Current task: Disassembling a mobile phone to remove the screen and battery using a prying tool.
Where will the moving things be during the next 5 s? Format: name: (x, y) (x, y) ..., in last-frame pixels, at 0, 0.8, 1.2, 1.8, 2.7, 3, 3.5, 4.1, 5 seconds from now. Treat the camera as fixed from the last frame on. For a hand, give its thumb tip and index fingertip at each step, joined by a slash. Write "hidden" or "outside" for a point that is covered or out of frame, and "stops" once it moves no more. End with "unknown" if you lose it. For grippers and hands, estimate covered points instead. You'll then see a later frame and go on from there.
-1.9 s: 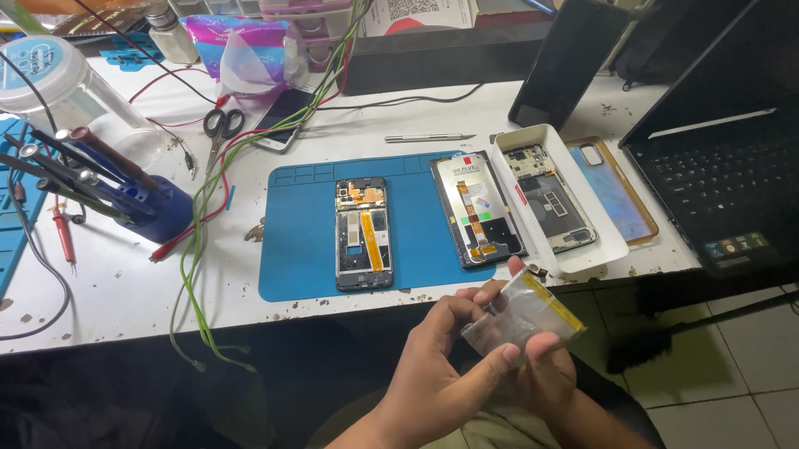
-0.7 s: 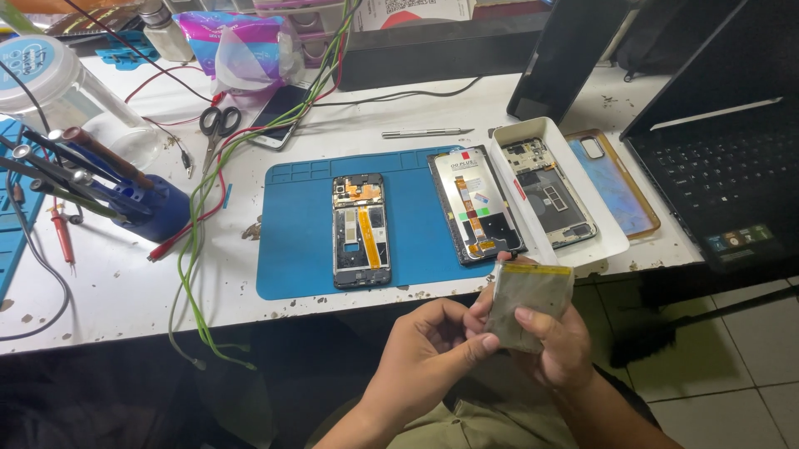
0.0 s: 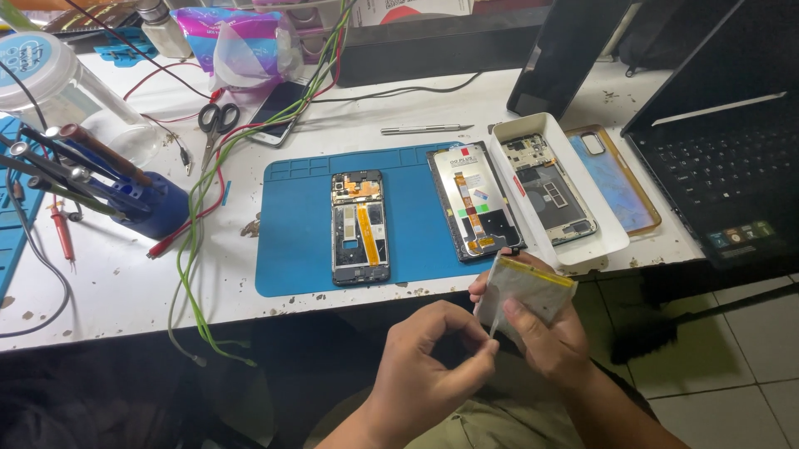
silver phone battery with yellow tape and clear film: (527, 297) (548, 293) (546, 302) (529, 313) (540, 312) (543, 311) (543, 322) (558, 310) (549, 307)
left hand: (493, 343)/(482, 344) (541, 387)/(514, 328) (500, 337)/(512, 312) (493, 340)/(493, 339) (499, 353)/(490, 337) (492, 360)/(483, 347) (455, 370)/(453, 370) (494, 364)/(511, 349) (492, 360)/(503, 341)
right hand: (509, 304)/(504, 261) (535, 325)/(527, 251) (516, 334)/(520, 251) (508, 347)/(496, 253) (520, 348)/(510, 253) (521, 347)/(511, 252) (528, 358)/(510, 258) (539, 346)/(523, 244) (522, 340)/(517, 244)

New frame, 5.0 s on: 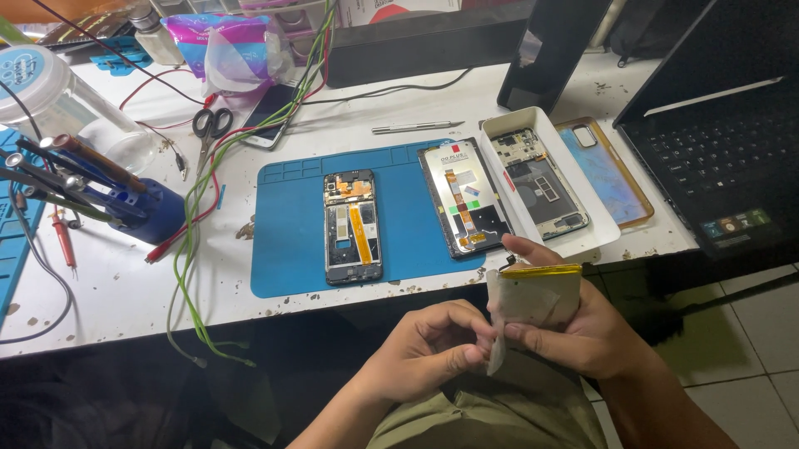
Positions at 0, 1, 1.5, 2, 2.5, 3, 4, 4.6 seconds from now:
silver phone battery with yellow tape and clear film: (536, 301) (518, 296) (524, 284) (521, 286) (512, 291) (495, 311) (490, 329) (492, 328)
left hand: (479, 354)/(490, 335) (448, 340)/(450, 344) (453, 330)/(450, 328) (450, 328)/(446, 306) (452, 319)/(451, 290) (466, 318)/(451, 273) (488, 328)/(480, 283) (486, 326)/(468, 283)
right hand: (511, 334)/(505, 239) (500, 332)/(489, 237) (503, 323)/(491, 229) (503, 323)/(489, 233) (493, 325)/(481, 235) (484, 341)/(467, 246) (526, 307)/(458, 280) (519, 298)/(467, 282)

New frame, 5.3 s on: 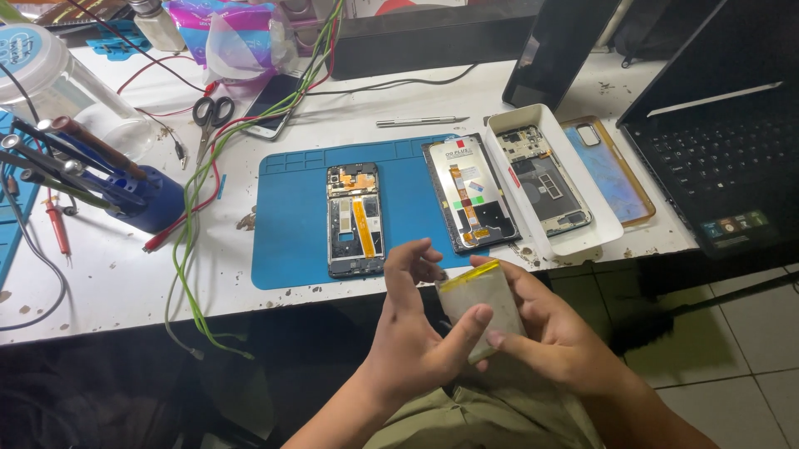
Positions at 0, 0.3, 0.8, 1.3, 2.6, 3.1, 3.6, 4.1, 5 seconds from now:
silver phone battery with yellow tape and clear film: (481, 309) (481, 311) (468, 301) (472, 307) (483, 324) (486, 317) (484, 305) (493, 300) (451, 332)
left hand: (478, 308)/(434, 248) (473, 319)/(469, 286) (479, 310)/(462, 298) (487, 311)/(469, 316) (487, 333)/(486, 296) (483, 333)/(485, 296) (478, 328)/(478, 288) (467, 316)/(485, 278) (431, 313)/(434, 306)
right hand: (490, 336)/(471, 263) (500, 330)/(475, 259) (506, 317)/(495, 280) (505, 317)/(507, 306) (511, 326)/(529, 333) (514, 316)/(531, 319) (513, 319)/(525, 311) (523, 313)/(539, 319) (555, 371)/(572, 370)

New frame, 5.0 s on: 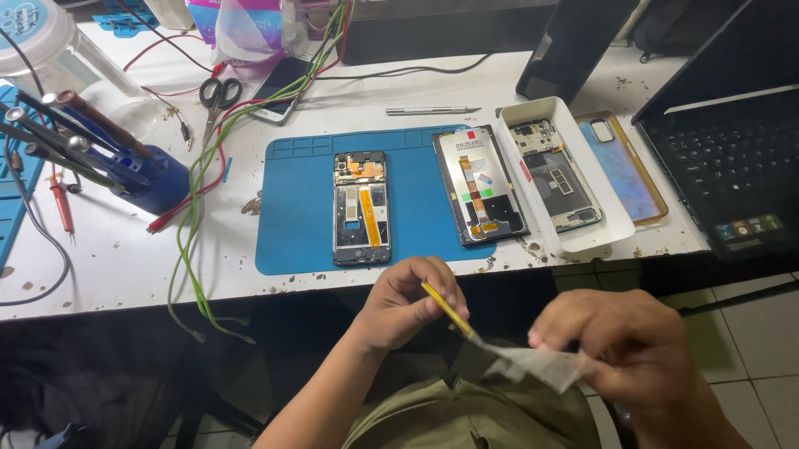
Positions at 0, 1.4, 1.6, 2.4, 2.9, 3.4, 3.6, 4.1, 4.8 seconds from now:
silver phone battery with yellow tape and clear film: (459, 324) (460, 295) (460, 299) (455, 323) (463, 330) (472, 323) stops
left hand: (440, 304)/(443, 297) (431, 257)/(440, 256) (437, 257)/(450, 259) (445, 278)/(459, 292) (462, 285)/(478, 300) (463, 288)/(481, 282) (464, 283)/(479, 279) (464, 282)/(480, 279) (464, 289)/(487, 263)
right hand: (565, 368)/(583, 368) (525, 282)/(520, 286) (516, 280)/(506, 291) (514, 324)/(513, 345) (509, 319)/(512, 339) (500, 306)/(506, 326) (496, 302)/(504, 323) (489, 301)/(498, 316) (488, 302)/(507, 319)

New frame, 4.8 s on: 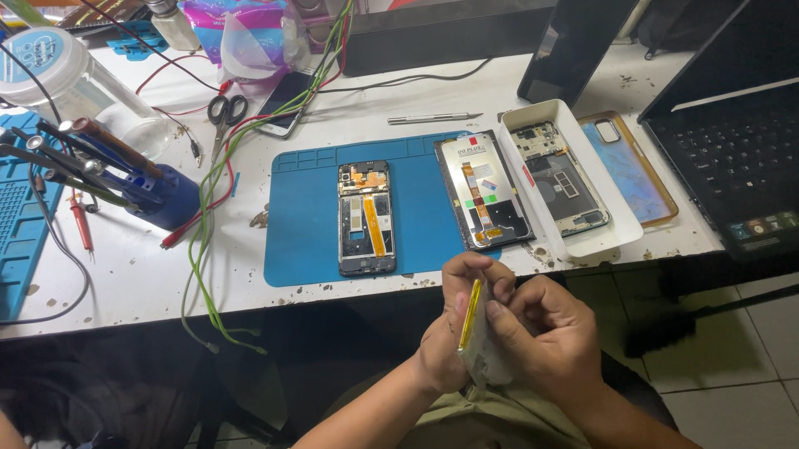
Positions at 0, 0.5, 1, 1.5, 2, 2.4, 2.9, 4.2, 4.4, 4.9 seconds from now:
silver phone battery with yellow tape and clear film: (478, 331) (481, 325) (465, 304) (465, 299) (472, 299) (475, 301) (485, 303) (477, 306) (465, 283) (448, 303)
left hand: (466, 299)/(489, 271) (457, 285)/(479, 289) (430, 258)/(452, 267) (427, 253)/(449, 261) (439, 258)/(461, 265) (447, 263)/(465, 269) (459, 263)/(484, 274) (430, 268)/(455, 270) (414, 253)/(439, 257) (413, 246)/(443, 258)
right hand: (492, 310)/(512, 327) (489, 301)/(511, 304) (498, 335)/(496, 275) (507, 360)/(508, 351) (509, 355)/(508, 332) (508, 357)/(513, 341) (508, 348)/(505, 335) (530, 371)/(539, 364) (537, 389)/(546, 383) (508, 398)/(497, 389)

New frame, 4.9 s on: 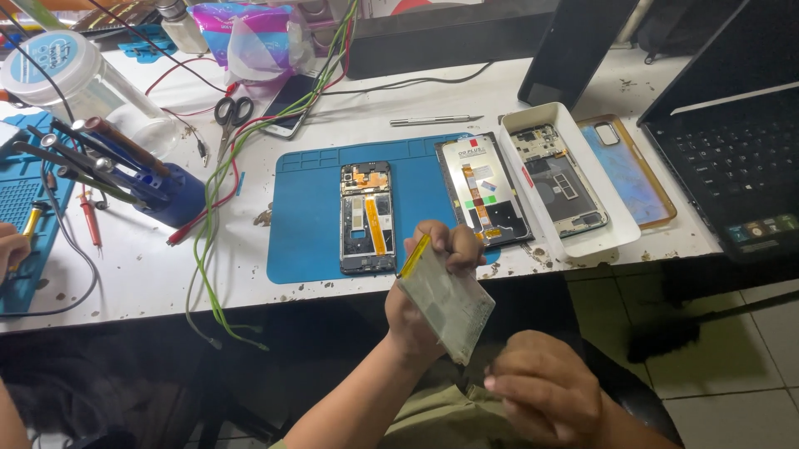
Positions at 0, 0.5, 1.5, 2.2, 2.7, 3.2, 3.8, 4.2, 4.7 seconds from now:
silver phone battery with yellow tape and clear film: (446, 299) (433, 290) (445, 314) (469, 308) (514, 351) (519, 389) (519, 387) (529, 395) (525, 335)
left hand: (412, 243)/(442, 255) (421, 236)/(445, 251) (428, 253)/(456, 270) (435, 255)/(465, 270) (481, 350)/(483, 321) (502, 441)/(499, 427) (475, 360)/(486, 346) (484, 364)/(489, 347) (477, 321)/(475, 304)
right hand: (504, 395)/(494, 385) (507, 384)/(500, 367) (499, 329)/(505, 323) (469, 376)/(494, 321) (497, 356)/(507, 323) outside/(523, 387) (532, 432)/(525, 379) outside/(538, 393) (519, 350)/(525, 325)

